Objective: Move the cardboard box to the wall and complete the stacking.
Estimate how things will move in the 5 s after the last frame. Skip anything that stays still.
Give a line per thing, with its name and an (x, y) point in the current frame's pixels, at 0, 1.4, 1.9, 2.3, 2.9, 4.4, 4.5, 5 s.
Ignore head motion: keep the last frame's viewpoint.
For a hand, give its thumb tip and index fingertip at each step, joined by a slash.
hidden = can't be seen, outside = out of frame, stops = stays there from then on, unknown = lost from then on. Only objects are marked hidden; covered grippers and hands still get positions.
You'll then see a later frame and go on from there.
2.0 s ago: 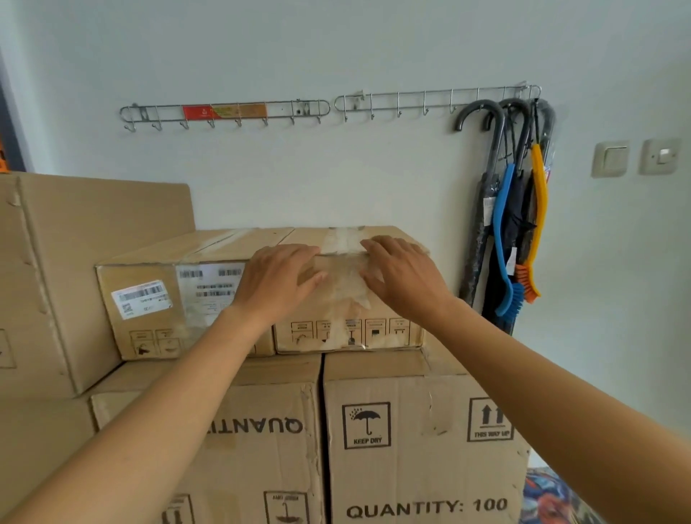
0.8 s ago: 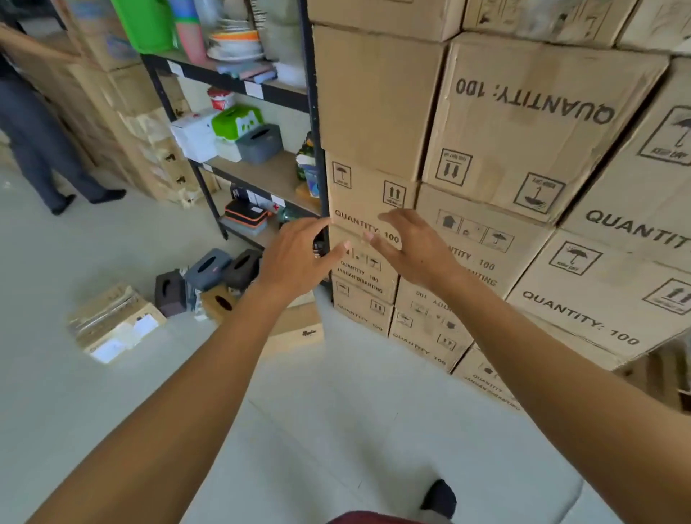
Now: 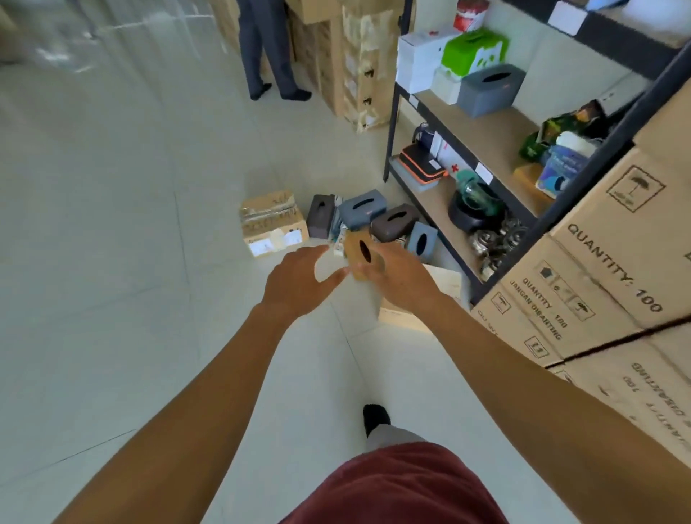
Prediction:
taped cardboard box with handwriting: (272, 223) (272, 223) (272, 223) (272, 223) (274, 222) (225, 101) (222, 95) (226, 91)
left hand: (346, 265)/(326, 243) (165, 156)/(170, 154) (204, 149)/(213, 155) (239, 179)/(249, 179) (256, 209)/(270, 198) (187, 70)/(212, 46) (183, 62)/(211, 38) (180, 49)/(219, 11)
right hand: (357, 261)/(368, 256) (186, 154)/(207, 160) (219, 159)/(237, 169) (252, 192)/(265, 201) (261, 218)/(277, 222) (192, 88)/(216, 90) (188, 82)/(211, 84) (175, 74)/(198, 77)

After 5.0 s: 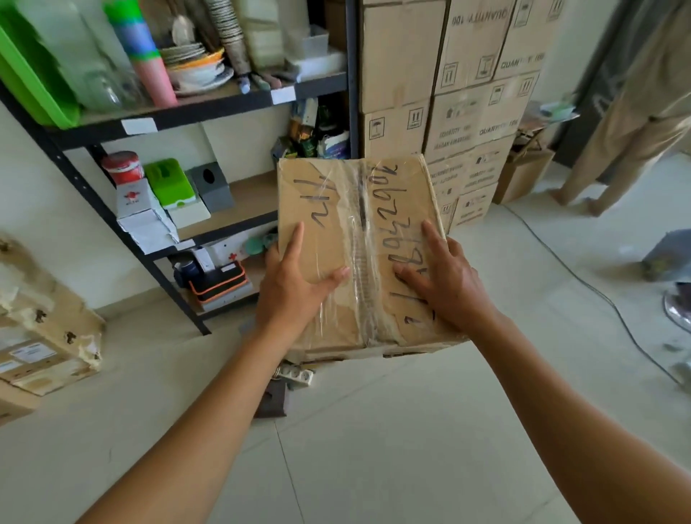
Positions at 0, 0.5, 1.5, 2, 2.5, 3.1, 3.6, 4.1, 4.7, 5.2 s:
taped cardboard box with handwriting: (365, 257) (477, 137) outside outside outside outside outside outside outside outside
left hand: (349, 265)/(296, 216) (477, 134)/(420, 87) outside outside outside outside outside outside outside outside
right hand: (398, 263)/(428, 217) (521, 132)/(548, 83) outside outside outside outside outside outside outside outside

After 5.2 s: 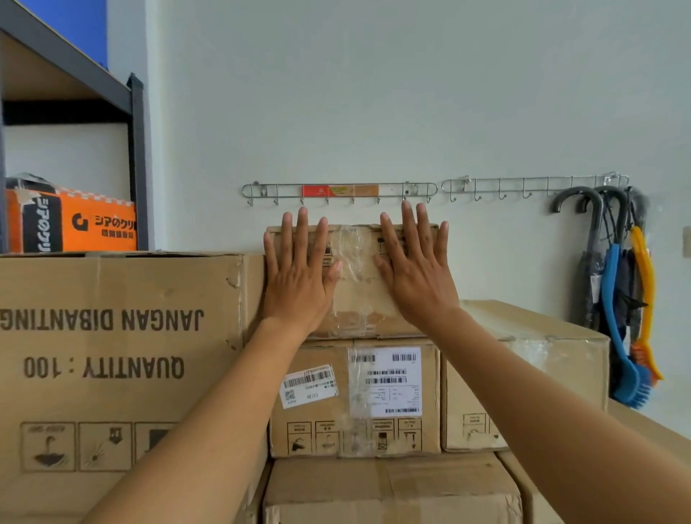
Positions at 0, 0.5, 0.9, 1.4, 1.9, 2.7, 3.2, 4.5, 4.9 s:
left hand: (337, 261)/(318, 218) (352, 367)/(329, 314) (405, 486)/(353, 411) outside unknown
right hand: (379, 255)/(388, 215) (380, 382)/(389, 334) (423, 489)/(426, 419) outside unknown

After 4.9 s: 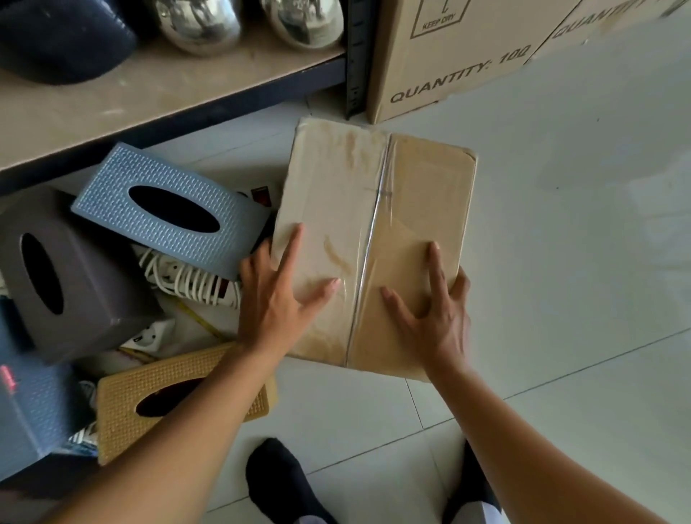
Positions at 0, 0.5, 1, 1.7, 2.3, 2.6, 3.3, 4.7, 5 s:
two-tone cardboard box: (373, 248) (397, 244) outside hidden hidden hidden hidden hidden hidden
left hand: (337, 278)/(297, 226) (377, 290)/(310, 215) unknown
right hand: (384, 290)/(435, 240) (427, 293)/(474, 222) unknown

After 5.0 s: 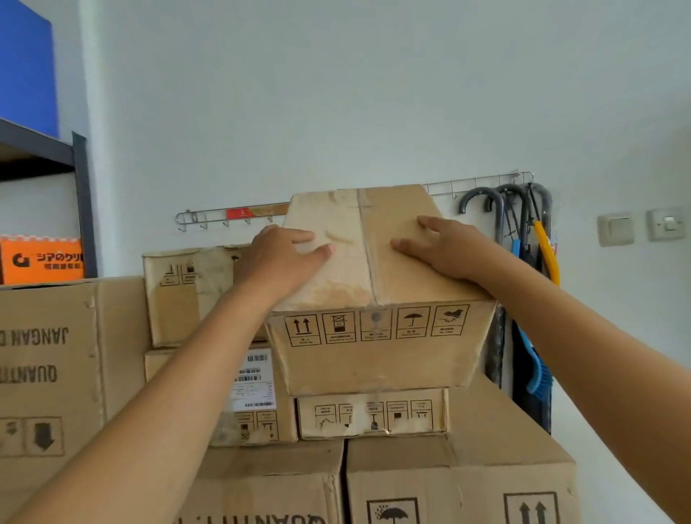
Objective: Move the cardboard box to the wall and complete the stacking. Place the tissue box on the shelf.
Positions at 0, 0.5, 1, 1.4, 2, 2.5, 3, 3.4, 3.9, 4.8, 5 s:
left hand: (336, 240)/(312, 226) (363, 256)/(336, 236) (350, 243)/(324, 232) (348, 249)/(326, 234) (348, 265)/(328, 224) (321, 349)/(295, 310) outside/(160, 499) outside unknown
right hand: (393, 236)/(418, 214) (398, 204)/(401, 210) (390, 237)/(404, 228) (384, 238)/(398, 230) (384, 259)/(401, 219) (353, 345)/(362, 307) outside/(233, 472) outside unknown

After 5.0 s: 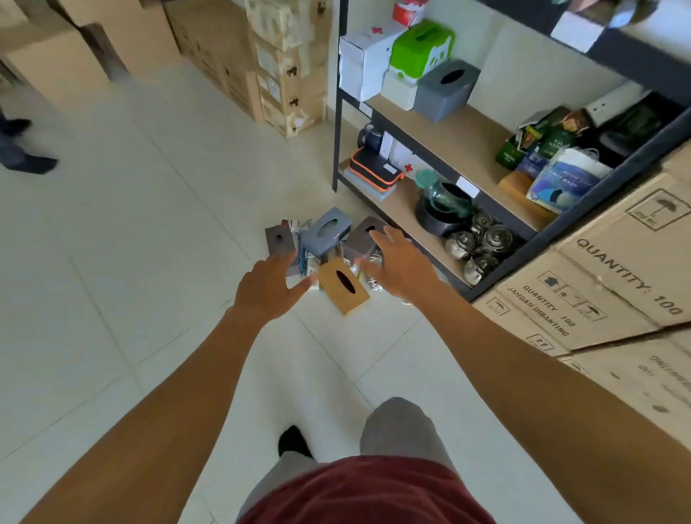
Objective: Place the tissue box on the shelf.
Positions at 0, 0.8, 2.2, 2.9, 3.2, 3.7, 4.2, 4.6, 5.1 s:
dark brown woven tissue box: (281, 242) (281, 242) (275, 228) (312, 170) (340, 144) (400, 122) (438, 123) (440, 132) (441, 128)
left hand: (312, 275)/(292, 248) (297, 232)/(284, 222) (283, 256)/(282, 229) (315, 201)/(319, 174) (338, 180)/(344, 151) (390, 157)/(406, 125) (425, 151)/(450, 122) (439, 147)/(464, 120) (446, 147)/(453, 124)
right hand: (359, 256)/(372, 231) (327, 206)/(336, 196) (314, 236)/(320, 223) (339, 194)/(349, 180) (363, 174)/(377, 158) (430, 159)/(450, 149) (436, 160)/(457, 149) stops

